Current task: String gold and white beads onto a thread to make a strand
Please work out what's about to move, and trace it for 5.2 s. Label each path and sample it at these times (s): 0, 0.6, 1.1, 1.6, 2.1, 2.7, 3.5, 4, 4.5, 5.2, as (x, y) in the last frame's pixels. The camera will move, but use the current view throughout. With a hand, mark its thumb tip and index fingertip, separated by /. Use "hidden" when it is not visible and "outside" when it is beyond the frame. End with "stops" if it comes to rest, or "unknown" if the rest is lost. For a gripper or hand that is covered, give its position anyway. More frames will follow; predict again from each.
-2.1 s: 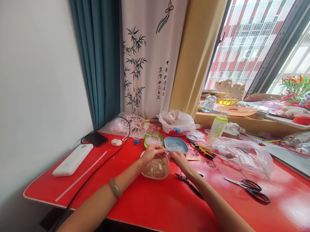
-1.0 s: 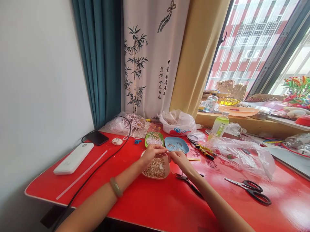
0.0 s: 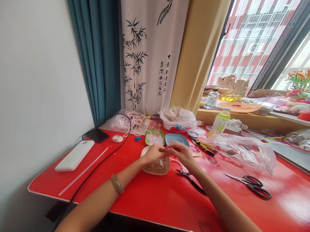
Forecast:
strand of white and gold beads: (177, 162) (175, 161) (177, 160) (177, 160) (178, 159) (178, 159) (164, 153) stops
left hand: (170, 155)/(170, 156) (164, 149)/(165, 149) unknown
right hand: (168, 149)/(166, 150) (171, 146)/(170, 147) (173, 144)/(172, 146) (171, 145)/(171, 147) (173, 143)/(173, 146) (171, 145)/(171, 148) (163, 153)/(165, 158) stops

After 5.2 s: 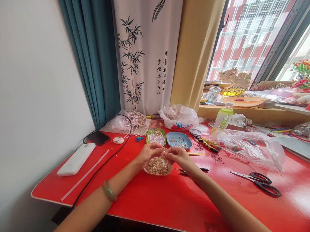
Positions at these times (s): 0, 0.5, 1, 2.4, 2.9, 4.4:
strand of white and gold beads: (164, 153) (164, 153) (181, 160) (181, 161) (166, 151) (166, 153)
left hand: (163, 150)/(162, 149) (163, 149)/(162, 148) (154, 148)/(156, 148) (166, 161)/(166, 161) (163, 147)/(162, 146) (164, 149)/(163, 147)
right hand: (164, 153)/(166, 158) (166, 153)/(166, 157) (170, 147)/(170, 149) (175, 142)/(174, 145) (168, 150)/(168, 154) (167, 154)/(167, 157)

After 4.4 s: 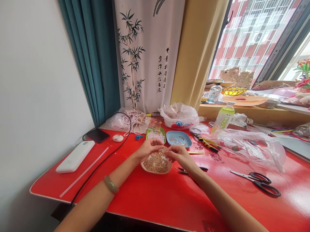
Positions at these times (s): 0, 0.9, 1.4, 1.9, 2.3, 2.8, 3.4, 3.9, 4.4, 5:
strand of white and gold beads: (165, 151) (164, 151) (167, 150) (183, 166) (184, 166) (165, 148) (163, 151) stops
left hand: (164, 147)/(162, 145) (164, 149)/(163, 148) (148, 135)/(150, 136) (157, 138)/(160, 139) (159, 139)/(161, 139) (161, 144)/(160, 142) (162, 147)/(160, 145) (164, 150)/(162, 147) stops
right hand: (167, 153)/(167, 156) (165, 152)/(165, 155) (167, 147)/(167, 150) (169, 147)/(169, 149) (169, 147)/(169, 150) (166, 149)/(164, 147) (165, 152)/(166, 156) stops

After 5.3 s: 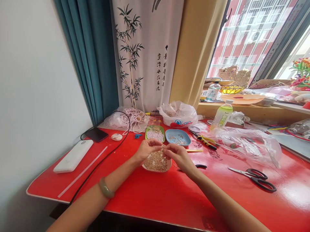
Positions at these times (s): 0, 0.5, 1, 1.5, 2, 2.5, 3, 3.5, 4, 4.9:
strand of white and gold beads: (163, 149) (164, 149) (164, 149) (166, 148) (181, 157) (182, 155) (171, 141) (164, 139) (161, 137) (164, 138)
left hand: (163, 148)/(162, 146) (163, 148)/(162, 146) (164, 149)/(163, 148) (165, 146)/(165, 147) (174, 143)/(176, 140) (182, 140)/(182, 140) (166, 125)/(164, 125) (154, 124)/(152, 124) (151, 124)/(149, 124) (152, 126)/(150, 126)
right hand: (165, 150)/(164, 154) (166, 150)/(163, 152) (164, 150)/(163, 152) (165, 149)/(162, 149) (176, 139)/(173, 141) (191, 130)/(185, 130) (174, 145)/(168, 148) (171, 145)/(168, 151) (171, 149)/(168, 153) (173, 148)/(173, 152)

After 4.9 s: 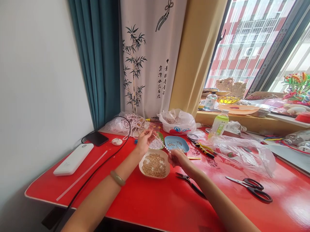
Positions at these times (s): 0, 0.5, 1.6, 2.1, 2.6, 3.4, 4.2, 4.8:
strand of white and gold beads: (163, 144) (163, 144) (164, 145) (164, 145) (165, 145) (166, 147) (168, 149) (169, 149)
left hand: (152, 132)/(151, 132) (153, 133)/(151, 132) (156, 134)/(154, 134) (156, 135)/(154, 135) (156, 136)/(155, 136) (159, 138)/(157, 137) (163, 139)/(160, 140) (163, 139)/(160, 140)

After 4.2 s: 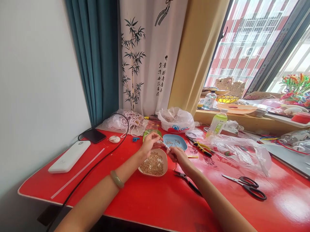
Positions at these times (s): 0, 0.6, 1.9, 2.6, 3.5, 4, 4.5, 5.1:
strand of white and gold beads: (166, 147) (167, 147) (167, 150) (169, 150) (172, 151) (171, 148) stops
left hand: (161, 137)/(158, 138) (161, 137)/(158, 138) (164, 139)/(161, 140) (165, 141)/(163, 141) (169, 143)/(166, 144) (168, 144)/(166, 144) stops

